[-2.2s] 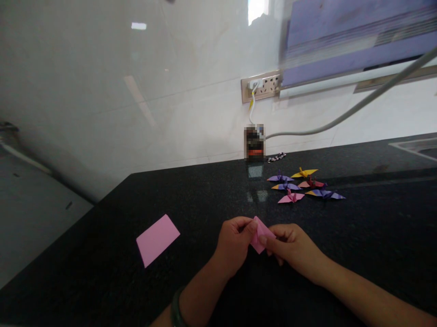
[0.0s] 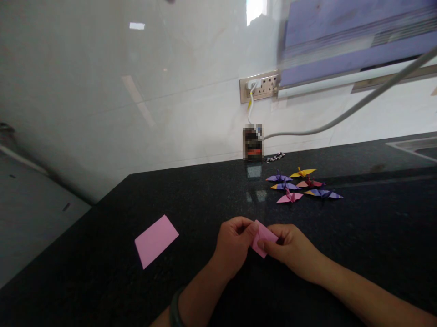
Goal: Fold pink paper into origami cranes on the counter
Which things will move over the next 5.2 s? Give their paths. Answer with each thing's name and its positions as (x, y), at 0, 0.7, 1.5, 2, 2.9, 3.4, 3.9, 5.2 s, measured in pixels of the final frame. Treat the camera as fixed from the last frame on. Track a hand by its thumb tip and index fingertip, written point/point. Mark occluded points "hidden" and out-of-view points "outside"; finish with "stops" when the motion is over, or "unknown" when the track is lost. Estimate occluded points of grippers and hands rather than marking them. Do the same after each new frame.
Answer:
folded pink origami paper: (264, 238) (264, 235) (266, 228) (265, 229) (271, 237) (268, 232) (264, 237) (258, 234)
left hand: (258, 223)/(259, 233) (262, 229)/(261, 239) (257, 222)/(260, 237) (260, 224)/(262, 236) (272, 240)/(270, 248) (266, 231)/(270, 232) (272, 241)/(276, 251) (252, 221)/(258, 221)
right hand: (260, 243)/(263, 253) (260, 236)/(264, 249) (263, 231)/(266, 242) (265, 225)/(271, 241) (265, 229)/(269, 237) (274, 214)/(273, 228) (269, 231)/(267, 234) (270, 236)/(257, 224)

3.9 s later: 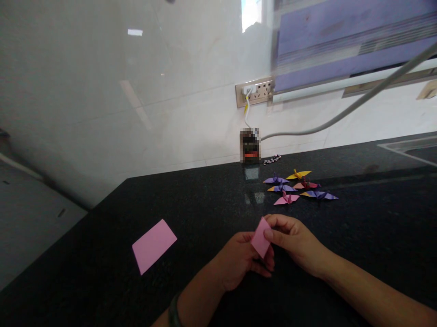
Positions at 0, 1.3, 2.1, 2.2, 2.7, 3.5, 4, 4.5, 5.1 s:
folded pink origami paper: (262, 238) (255, 236) (254, 240) (254, 240) (255, 239) (254, 240) (254, 239) (254, 243) (255, 246)
left hand: (269, 242)/(273, 252) (250, 223)/(255, 223) (250, 225)/(256, 225) (250, 224)/(257, 225) (252, 224)/(255, 225) (252, 224)/(256, 225) (260, 232)/(255, 226) (252, 225)/(255, 230) (256, 229)/(258, 234)
right hand: (266, 233)/(264, 236) (268, 237)/(254, 226) (269, 245)/(254, 240) (269, 246)/(253, 239) (261, 230)/(263, 238) (259, 236)/(266, 246) (258, 236)/(269, 247) (259, 240)/(269, 250) (257, 236)/(264, 247)

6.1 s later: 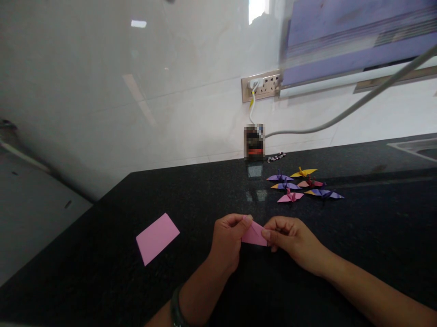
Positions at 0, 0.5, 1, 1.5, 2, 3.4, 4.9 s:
folded pink origami paper: (254, 233) (255, 233) (269, 240) (257, 225) (261, 224) (261, 232) (261, 232)
left hand: (251, 217)/(254, 222) (253, 218)/(255, 224) (267, 232)/(272, 234) (256, 221)/(260, 220) (263, 226)/(267, 218) (258, 221)/(264, 221) (260, 223)/(264, 223)
right hand: (264, 231)/(265, 241) (262, 230)/(264, 241) (269, 224)/(261, 225) (274, 232)/(261, 231) (271, 224)/(266, 227) (263, 229)/(265, 236) (262, 232)/(267, 244)

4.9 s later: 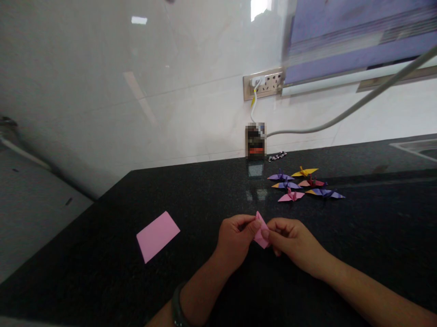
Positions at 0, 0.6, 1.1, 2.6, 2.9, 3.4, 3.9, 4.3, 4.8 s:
folded pink origami paper: (262, 231) (264, 227) (264, 228) (269, 220) (269, 220) (270, 221) (266, 233) (265, 237) (265, 239)
left hand: (260, 222)/(265, 222) (262, 224)/(266, 226) (263, 227)/(267, 228) (264, 225)/(266, 228) (262, 226)/(267, 225) (260, 222)/(265, 228) (262, 223)/(268, 230) (266, 230)/(267, 231) (268, 230)/(265, 235)
right hand: (263, 231)/(267, 243) (266, 228)/(267, 241) (266, 229)/(268, 243) (268, 221)/(270, 231) (268, 221)/(271, 232) (269, 223)/(273, 233) (264, 234)/(271, 245) (264, 241)/(269, 250) (264, 244)/(270, 253)

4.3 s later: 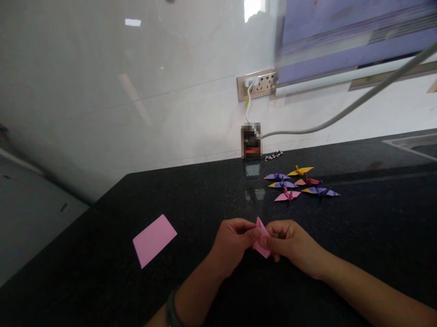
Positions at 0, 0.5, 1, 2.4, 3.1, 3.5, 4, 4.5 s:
folded pink origami paper: (262, 238) (262, 240) (260, 243) (259, 243) (264, 230) (265, 229) (261, 248) (261, 248)
left hand: (262, 231)/(263, 232) (264, 231)/(262, 236) (260, 225)/(261, 236) (257, 222)/(259, 235) (259, 226)/(261, 239) (263, 231)/(263, 241) (266, 234)/(258, 239) (262, 226)/(258, 236)
right hand: (260, 242)/(266, 250) (260, 245)/(266, 253) (258, 248)/(265, 256) (257, 248)/(265, 255) (261, 233)/(270, 242) (263, 232)/(270, 242) (258, 249)/(268, 258) (258, 247)/(264, 256)

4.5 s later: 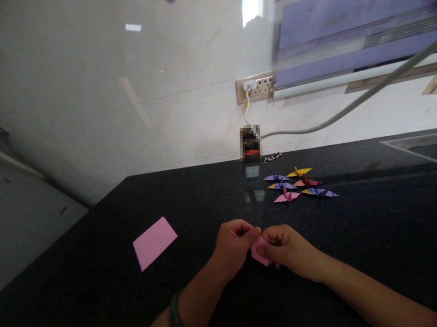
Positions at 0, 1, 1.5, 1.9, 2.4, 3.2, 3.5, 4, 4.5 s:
folded pink origami paper: (260, 250) (266, 241) (261, 233) (261, 236) (264, 237) (263, 234) (263, 235) (261, 234) (264, 240)
left hand: (261, 228)/(257, 238) (265, 234)/(264, 237) (258, 226)/(257, 227) (260, 229)/(257, 227) (261, 231)/(258, 224) (261, 232)/(265, 233) (264, 233)/(268, 235) (264, 231)/(265, 232) (268, 239)/(272, 248)
right hand: (257, 249)/(264, 258) (261, 235)/(268, 244) (264, 227)/(265, 236) (263, 230)/(262, 229) (267, 228)/(265, 228) (264, 230)/(261, 235) (265, 229)/(266, 239) (264, 226)/(263, 234) (260, 229)/(264, 236)

